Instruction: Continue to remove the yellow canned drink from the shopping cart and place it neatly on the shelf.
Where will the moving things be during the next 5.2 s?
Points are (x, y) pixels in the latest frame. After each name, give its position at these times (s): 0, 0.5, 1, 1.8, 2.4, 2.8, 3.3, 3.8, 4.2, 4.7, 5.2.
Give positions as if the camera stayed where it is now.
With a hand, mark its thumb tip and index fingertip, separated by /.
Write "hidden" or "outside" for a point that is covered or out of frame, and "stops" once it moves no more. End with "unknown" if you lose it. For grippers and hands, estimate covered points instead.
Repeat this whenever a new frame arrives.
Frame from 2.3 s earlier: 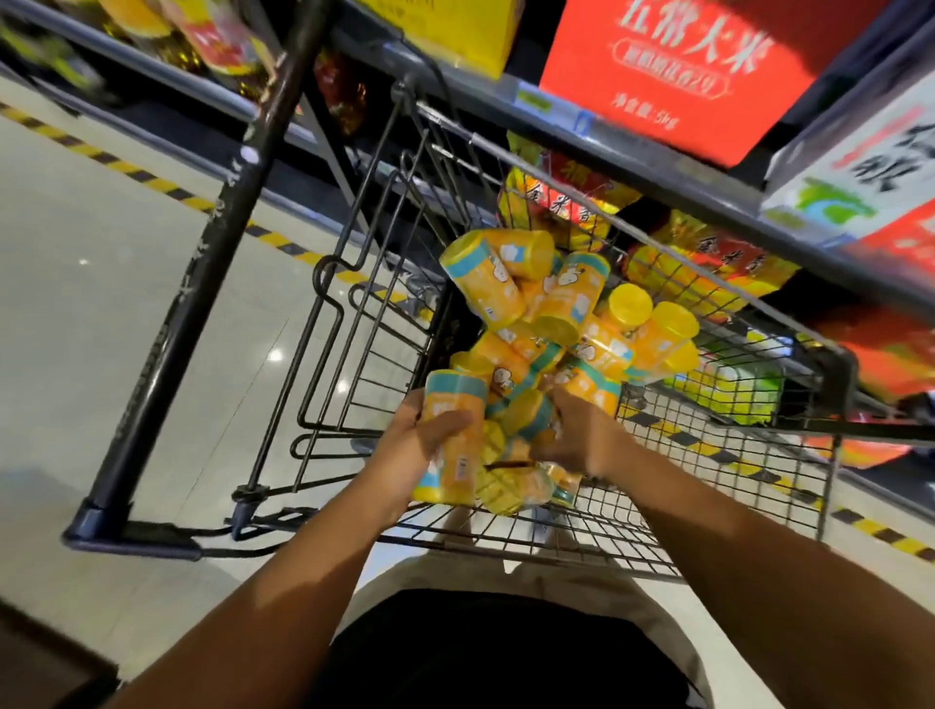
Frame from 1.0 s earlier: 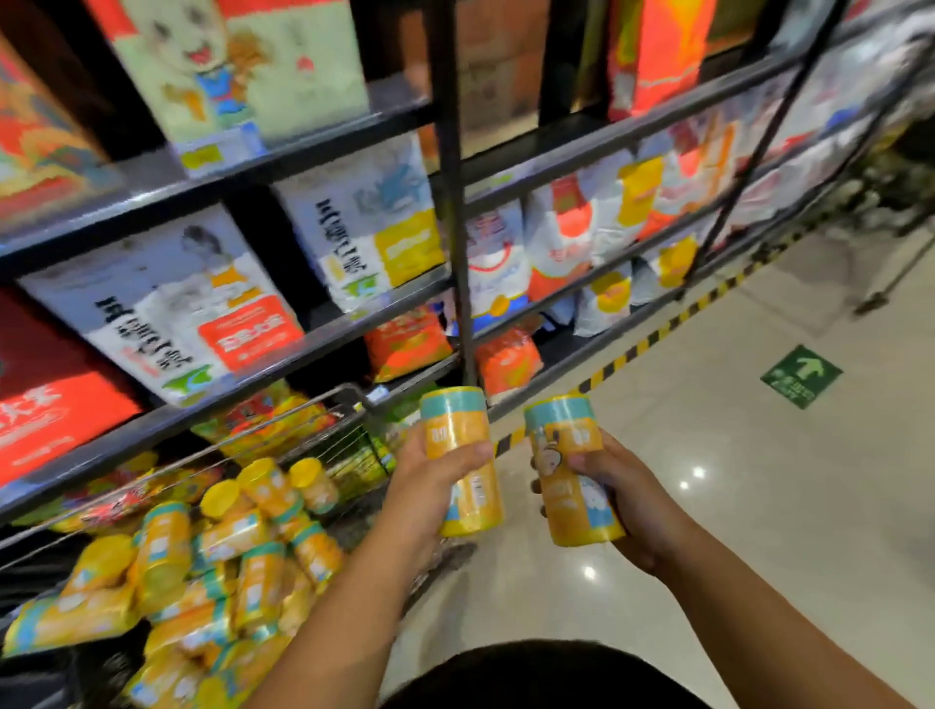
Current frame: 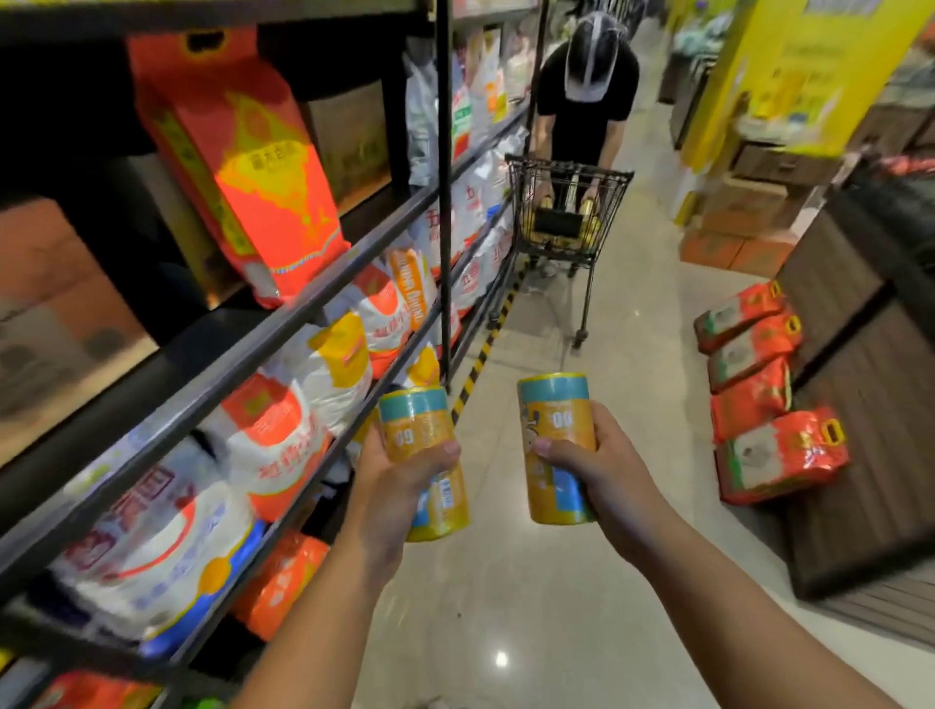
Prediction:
yellow can with teal band: (424, 463) (477, 293) (502, 166) outside outside outside outside outside outside outside outside
yellow can with teal band: (560, 449) (565, 272) (595, 105) outside outside outside outside outside outside stops
left hand: (459, 453)/(430, 415) (507, 282)/(482, 261) (529, 147)/(499, 140) outside outside outside outside outside outside outside outside
right hand: (539, 449)/(545, 413) (546, 286)/(551, 273) (565, 147)/(561, 132) outside outside outside outside outside outside outside outside

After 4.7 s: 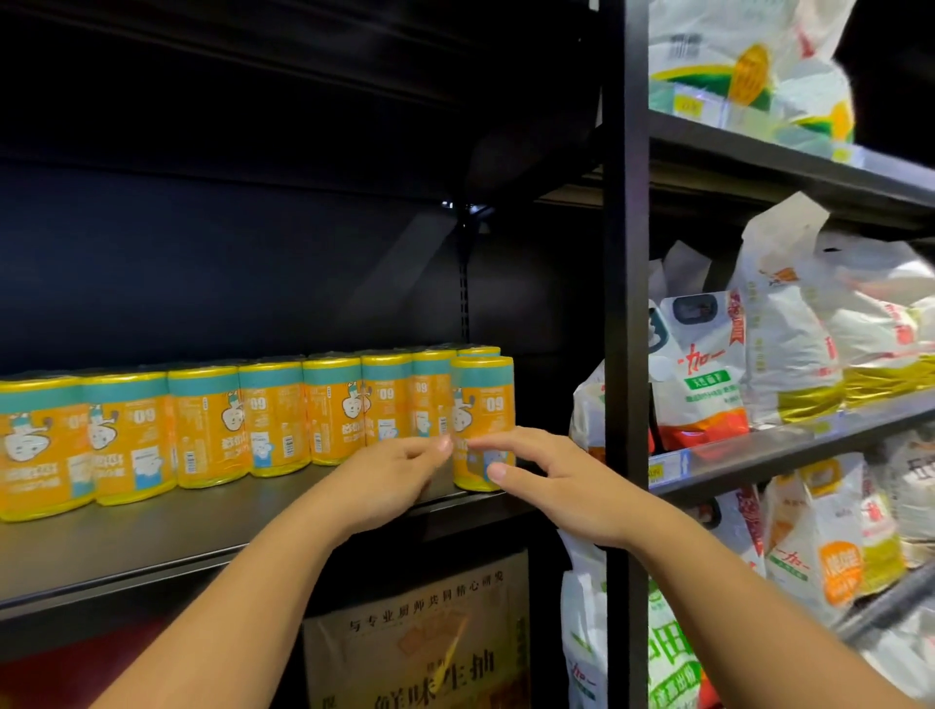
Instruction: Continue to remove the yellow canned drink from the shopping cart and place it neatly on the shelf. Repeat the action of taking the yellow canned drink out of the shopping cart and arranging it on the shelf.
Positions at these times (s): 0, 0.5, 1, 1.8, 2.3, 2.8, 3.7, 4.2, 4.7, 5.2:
yellow can with teal band: (484, 421) (503, 397) (501, 397) (501, 397) hidden hidden hidden hidden hidden hidden
left hand: (456, 436)/(457, 441) (403, 479)/(392, 484) (403, 480)/(394, 484) outside outside unknown
right hand: (483, 458)/(463, 437) (470, 436)/(485, 423) (480, 448)/(490, 431) outside outside unknown

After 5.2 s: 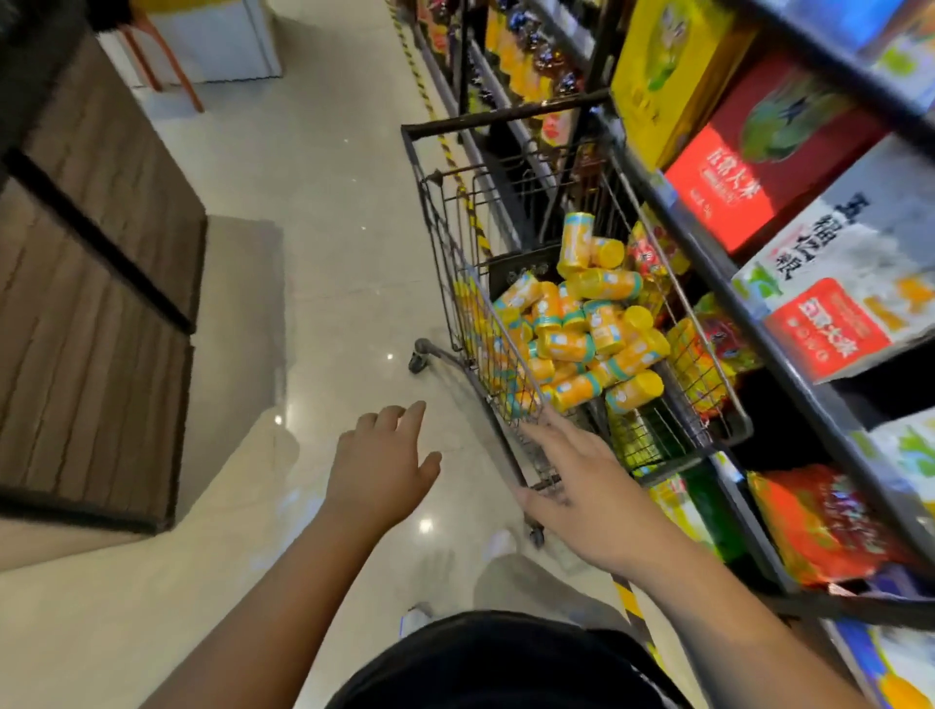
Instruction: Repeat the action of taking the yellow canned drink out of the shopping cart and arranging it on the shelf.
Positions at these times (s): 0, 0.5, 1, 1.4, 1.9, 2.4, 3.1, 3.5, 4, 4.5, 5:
yellow can with teal band: hidden hidden hidden (528, 314) (518, 334) (518, 322) (575, 187) (575, 194) (601, 210) (616, 360) (646, 621)
yellow can with teal band: hidden hidden hidden (512, 324) (513, 326) (512, 325) (605, 182) (602, 172) (621, 206) (605, 406) outside
left hand: (437, 449)/(416, 397) (501, 292)/(483, 272) (527, 283)/(525, 271) (513, 298)/(516, 308) (492, 324)/(525, 330) (491, 313)/(521, 313) (579, 186)/(586, 176) (598, 160)/(599, 198) (607, 205)/(627, 213) (611, 378)/(659, 360) (621, 681)/(725, 670)
right hand: (517, 490)/(519, 418) (532, 320)/(539, 302) (569, 300)/(588, 289) (576, 302)/(602, 309) (508, 336)/(525, 355) (505, 310)/(530, 362) (566, 216)/(612, 197) (589, 176)/(607, 200) (611, 218)/(633, 242) (585, 407)/(639, 449) outside

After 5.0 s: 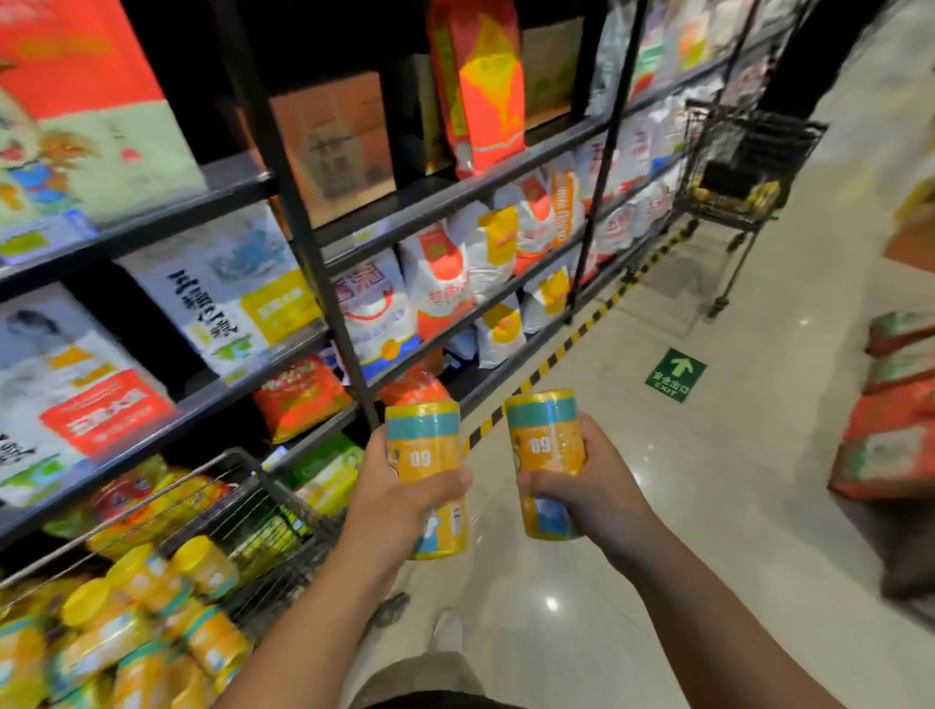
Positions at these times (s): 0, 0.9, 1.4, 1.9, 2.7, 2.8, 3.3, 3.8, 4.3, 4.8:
yellow can with teal band: (428, 479) (542, 243) (638, 162) (641, 105) outside outside outside outside outside outside
yellow can with teal band: (549, 463) (611, 246) (691, 168) (681, 104) outside outside outside outside outside outside
left hand: (469, 482)/(431, 431) (568, 238)/(550, 222) (665, 155)/(639, 142) (665, 98)/(640, 84) outside outside outside outside outside outside
right hand: (521, 489)/(536, 432) (591, 252)/(609, 236) (678, 170)/(680, 160) (676, 100)/(671, 87) outside outside outside outside outside outside

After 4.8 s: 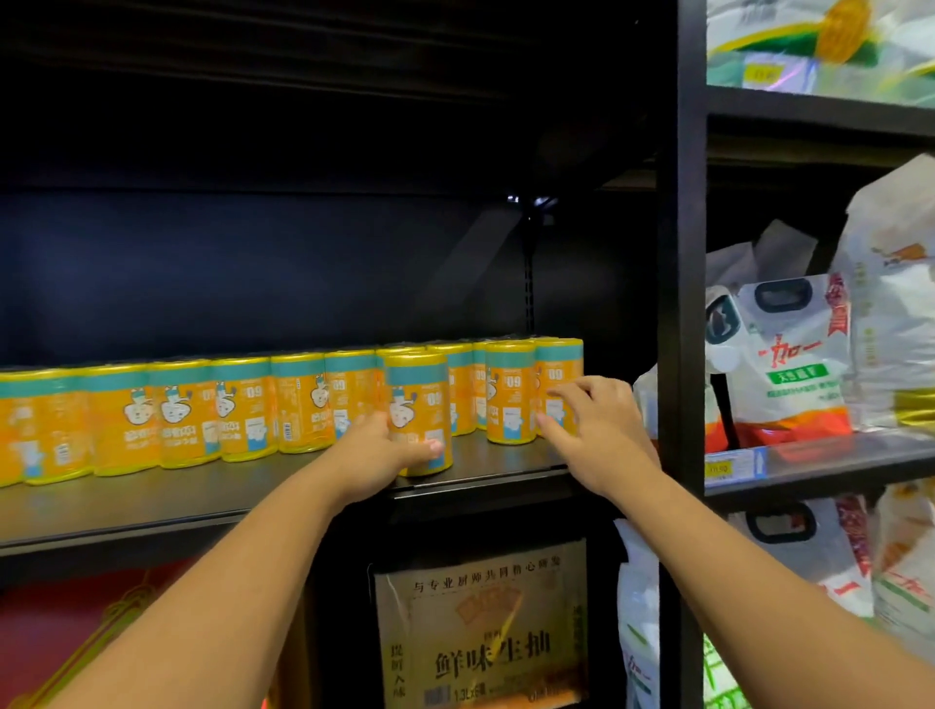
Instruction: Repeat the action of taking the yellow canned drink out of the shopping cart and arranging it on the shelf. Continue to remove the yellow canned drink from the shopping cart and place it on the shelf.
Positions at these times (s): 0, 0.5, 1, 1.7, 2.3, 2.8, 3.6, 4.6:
yellow can with teal band: (418, 412) (456, 397) (457, 397) (459, 422) hidden hidden hidden hidden
left hand: (448, 440)/(416, 425) (474, 427)/(423, 392) (475, 442)/(426, 417) outside outside unknown
right hand: (540, 409)/(551, 383) (529, 424)/(557, 362) (535, 417)/(551, 370) outside outside unknown

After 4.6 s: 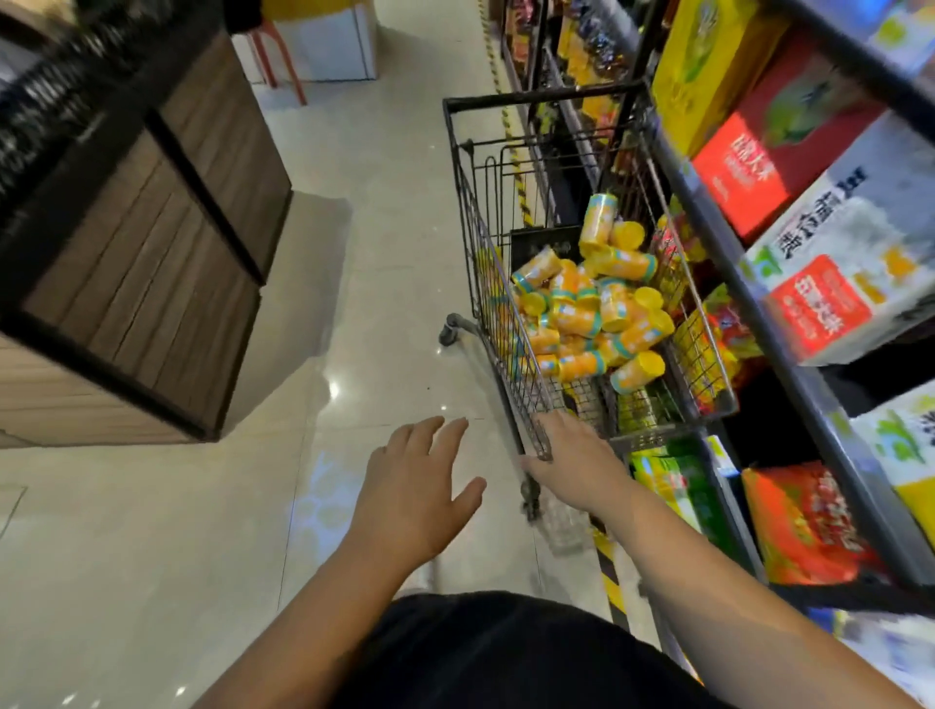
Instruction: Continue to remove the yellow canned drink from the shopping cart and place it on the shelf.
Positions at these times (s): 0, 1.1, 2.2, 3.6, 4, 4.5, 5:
yellow can with teal band: (536, 269) (536, 269) (537, 269) (590, 207) (613, 216) (616, 392) (736, 679)
yellow can with teal band: hidden hidden (555, 291) (594, 223) (614, 239) (582, 459) outside
left hand: (483, 469)/(461, 405) (532, 225)/(538, 214) (541, 262)/(544, 267) (592, 195)/(594, 214) (610, 216)/(623, 236) (612, 401)/(637, 426) outside
right hand: (520, 456)/(538, 414) (556, 279)/(574, 271) (554, 287)/(580, 302) (591, 210)/(604, 230) (616, 216)/(638, 247) (589, 422)/(628, 483) outside

